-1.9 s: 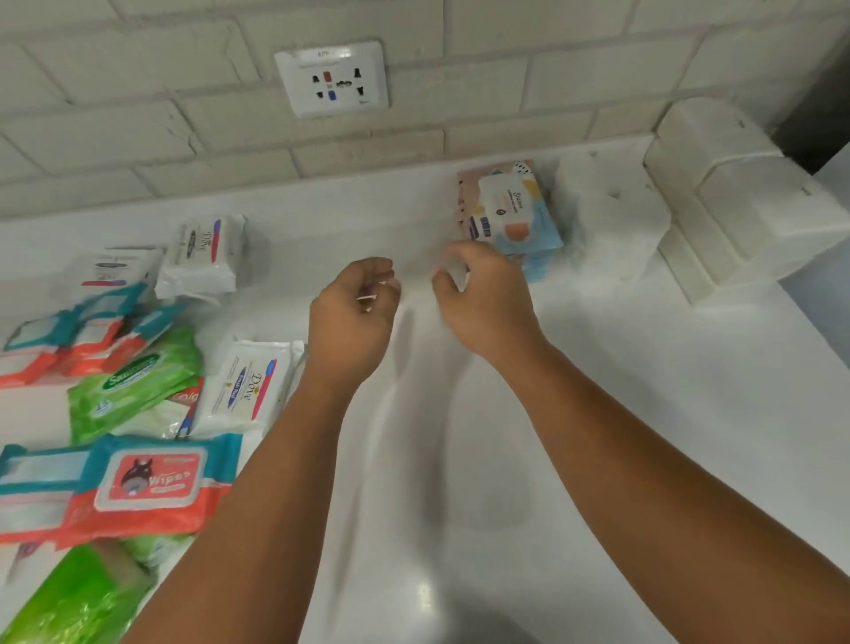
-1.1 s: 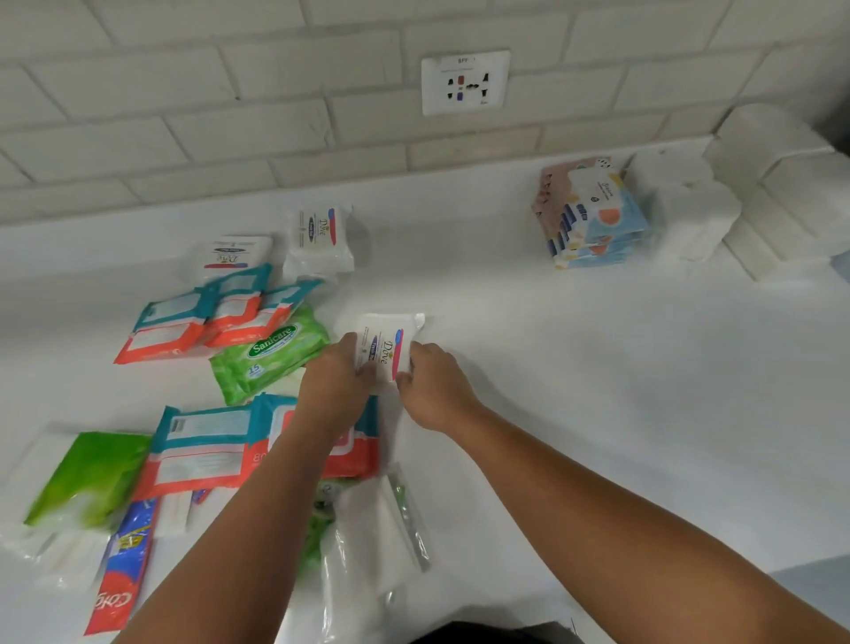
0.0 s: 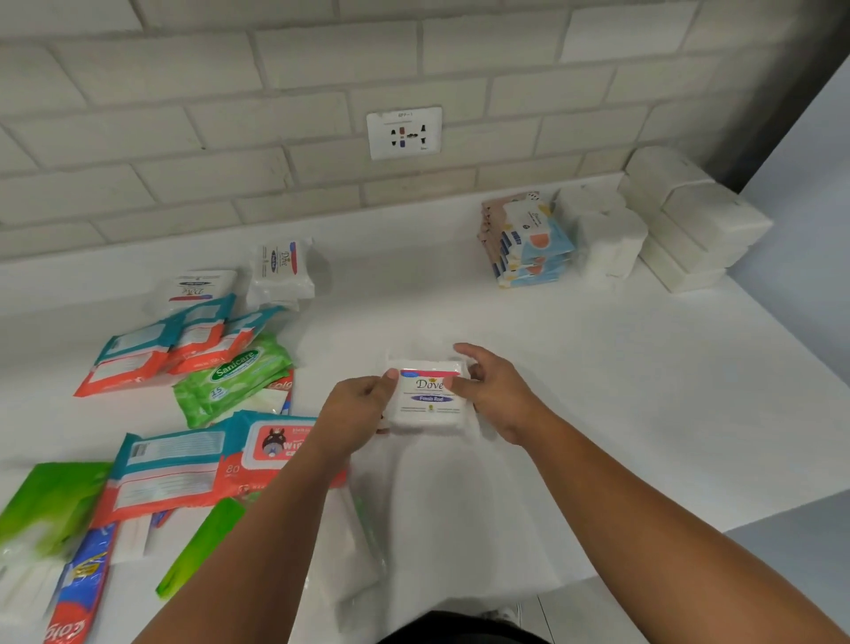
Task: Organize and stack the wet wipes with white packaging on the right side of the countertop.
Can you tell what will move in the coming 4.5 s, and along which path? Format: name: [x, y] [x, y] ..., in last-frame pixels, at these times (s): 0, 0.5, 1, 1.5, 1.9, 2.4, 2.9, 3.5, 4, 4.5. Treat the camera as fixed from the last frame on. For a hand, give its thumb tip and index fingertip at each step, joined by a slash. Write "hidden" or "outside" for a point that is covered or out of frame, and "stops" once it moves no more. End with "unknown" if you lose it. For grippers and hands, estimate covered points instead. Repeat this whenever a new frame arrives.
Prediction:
white Dove wipes pack: [429, 396] [457, 405] stops
white Dove wipes pack: [282, 264] [282, 264] [282, 264] [282, 264] [282, 260] [262, 253] [313, 298] [447, 358] [449, 391] [448, 393]
left hand: [392, 369]/[404, 393] [418, 387]/[414, 410] [379, 356]/[378, 361] [260, 272]/[262, 283] [268, 264]/[257, 261] [255, 275]/[260, 276] [275, 289]/[250, 283] [392, 344]/[412, 371] [404, 388]/[407, 408] [395, 367]/[388, 374]
right hand: [444, 382]/[451, 349] [469, 387]/[484, 372] [430, 350]/[440, 330] [299, 291]/[312, 281] [293, 273]/[299, 283] [265, 278]/[270, 281] [328, 295]/[339, 286] [459, 338]/[474, 336] [473, 363]/[490, 357] [466, 362]/[485, 329]

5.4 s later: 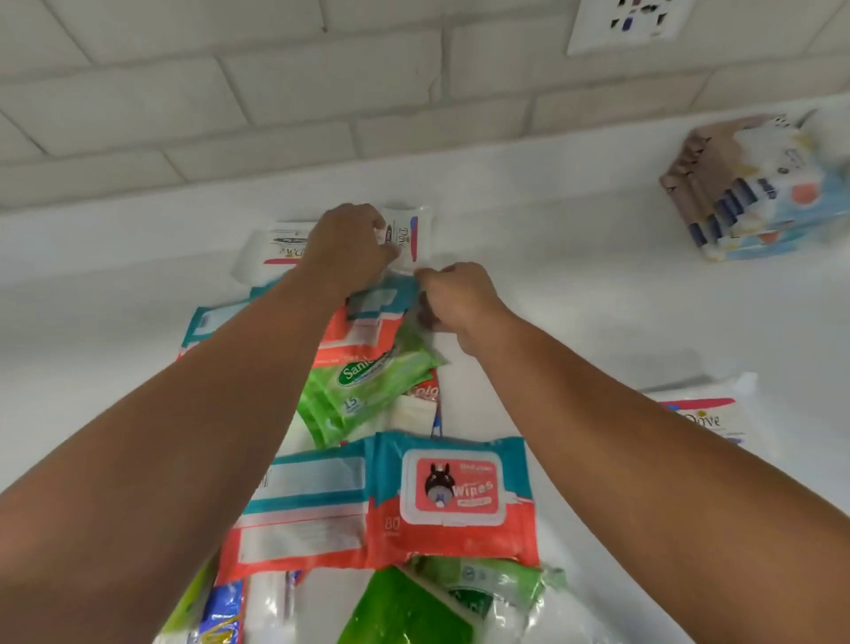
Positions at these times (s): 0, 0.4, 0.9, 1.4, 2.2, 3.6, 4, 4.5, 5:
white Dove wipes pack: [401, 239] [404, 244] [420, 219] [541, 304] [721, 406] [723, 434] stops
white Dove wipes pack: [279, 248] [279, 248] [279, 248] [279, 248] [279, 248] [279, 248] [300, 245] [282, 245] [302, 241]
left hand: [396, 246]/[378, 225] [403, 224]/[391, 217] [381, 189]/[383, 201] [502, 259]/[518, 300] [645, 370]/[637, 410] [297, 274]/[296, 271] [251, 253]/[243, 246] [230, 236]/[241, 251] [231, 210]/[252, 233]
right hand: [413, 275]/[419, 292] [401, 260]/[410, 269] [459, 212]/[489, 187] [596, 282]/[582, 272] [813, 354]/[831, 414] [365, 280]/[374, 266] [328, 255]/[343, 247] [318, 240]/[323, 236] [297, 238]/[299, 207]

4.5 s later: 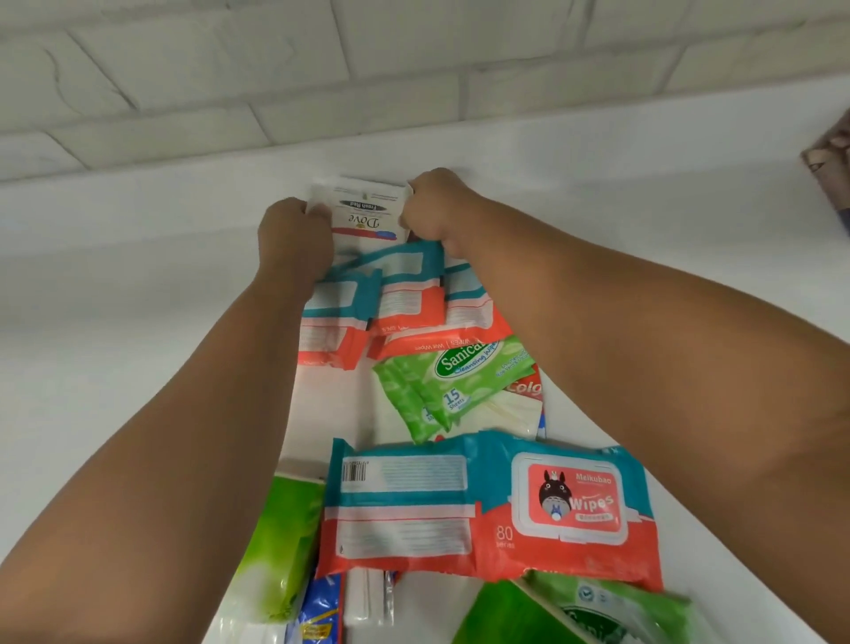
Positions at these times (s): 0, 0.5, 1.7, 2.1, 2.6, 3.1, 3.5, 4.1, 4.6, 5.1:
white Dove wipes pack: [363, 216] [415, 217] outside outside outside outside outside outside outside outside
left hand: [317, 205]/[325, 222] [351, 177]/[368, 204] outside [829, 374]/[830, 432] outside/[780, 408] outside outside outside outside outside
right hand: [409, 213]/[410, 208] [420, 212]/[416, 175] outside outside outside outside outside outside outside outside

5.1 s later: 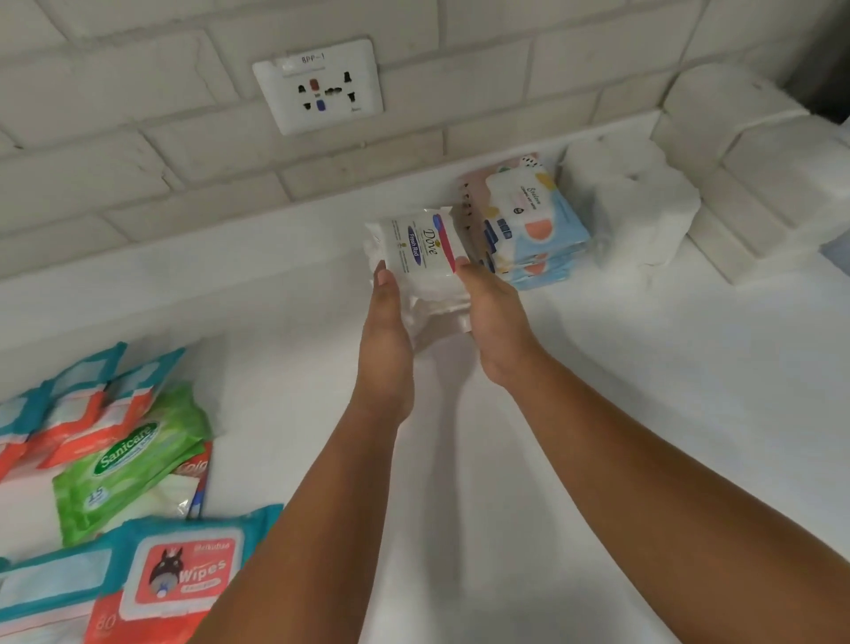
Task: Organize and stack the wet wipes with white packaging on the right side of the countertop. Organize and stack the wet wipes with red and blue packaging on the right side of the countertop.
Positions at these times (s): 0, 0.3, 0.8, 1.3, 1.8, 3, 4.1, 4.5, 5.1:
white Dove wipes pack: [438, 329] [426, 300] [419, 276] hidden hidden [423, 270] stops
white Dove wipes pack: [436, 312] [424, 283] [418, 259] [415, 263] [413, 267] [418, 249] stops
white Dove wipes pack: [432, 292] [419, 261] [414, 238] [411, 246] [409, 243] [412, 227] stops
white Dove wipes pack: [420, 246] [408, 213] [404, 189] stops
red and teal wipes pack: [183, 579] [183, 579] [183, 579] [183, 579] [183, 579] [183, 579] [197, 571] [217, 559] [404, 532]
left hand: [388, 268]/[412, 253] [376, 235]/[411, 221] [375, 209]/[409, 199] [378, 206]/[403, 204] [369, 221]/[367, 208] [160, 459]/[175, 432] [156, 574]/[151, 567] [143, 551]/[158, 538] [388, 534]/[353, 478]
right hand: [453, 266]/[434, 256] [444, 227]/[432, 214] [433, 199]/[414, 207] [436, 195]/[424, 192] [432, 201]/[422, 196] [288, 433]/[280, 393] [210, 580]/[220, 492] [254, 581]/[272, 531] [422, 565]/[439, 542]

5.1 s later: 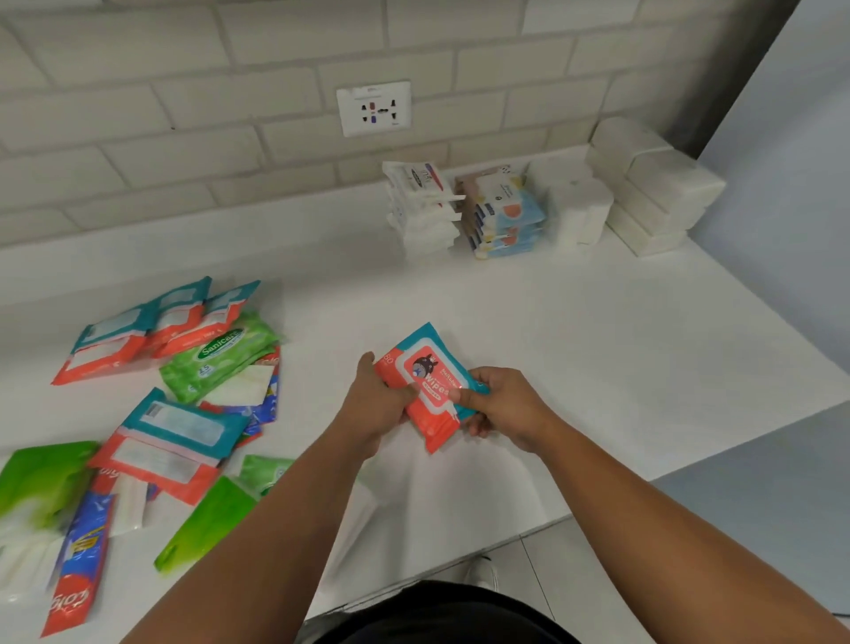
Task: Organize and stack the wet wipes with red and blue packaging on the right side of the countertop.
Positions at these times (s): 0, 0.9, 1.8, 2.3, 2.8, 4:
red and teal wipes pack: [430, 384] [439, 388] [411, 380] stops
red and teal wipes pack: [170, 444] [170, 444] [190, 441] [171, 422] [239, 354] [445, 386]
left hand: [421, 381]/[392, 358] [368, 388]/[354, 363] [165, 496]/[183, 436] [166, 442]/[156, 410] [224, 390]/[233, 378] [446, 409]/[420, 431]
right hand: [447, 388]/[453, 389] [405, 383]/[433, 378] [226, 449]/[206, 408] [173, 385]/[162, 381] [259, 361]/[267, 352] [458, 383]/[469, 370]

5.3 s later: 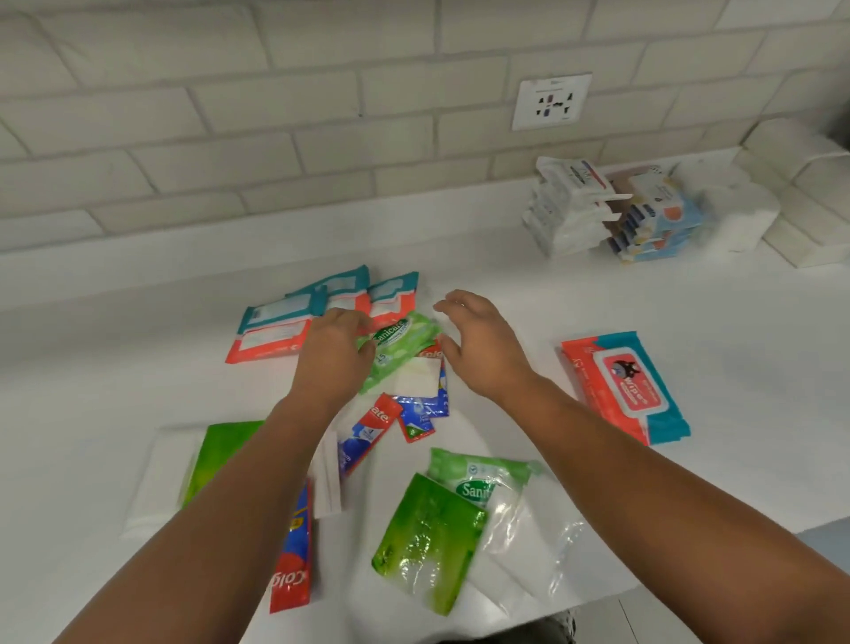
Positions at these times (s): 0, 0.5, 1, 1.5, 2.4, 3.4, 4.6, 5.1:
red and teal wipes pack: [390, 299] [386, 294] [395, 300] [520, 327] [633, 369] stops
red and teal wipes pack: [275, 328] [275, 328] [275, 328] [275, 328] [275, 328] [275, 328] [279, 322] [287, 295]
left hand: [371, 341]/[369, 323] [377, 335]/[368, 309] [396, 322]/[376, 294] [503, 371]/[507, 348] [613, 362]/[613, 379] [534, 344]/[520, 332] [280, 349]/[267, 314] [280, 320]/[271, 309]
right hand: [445, 338]/[439, 306] [405, 307]/[400, 306] [412, 256]/[398, 253] [530, 267]/[518, 262] [649, 346]/[658, 317] [592, 343]/[594, 307] [303, 330]/[298, 318] [290, 266]/[291, 243]

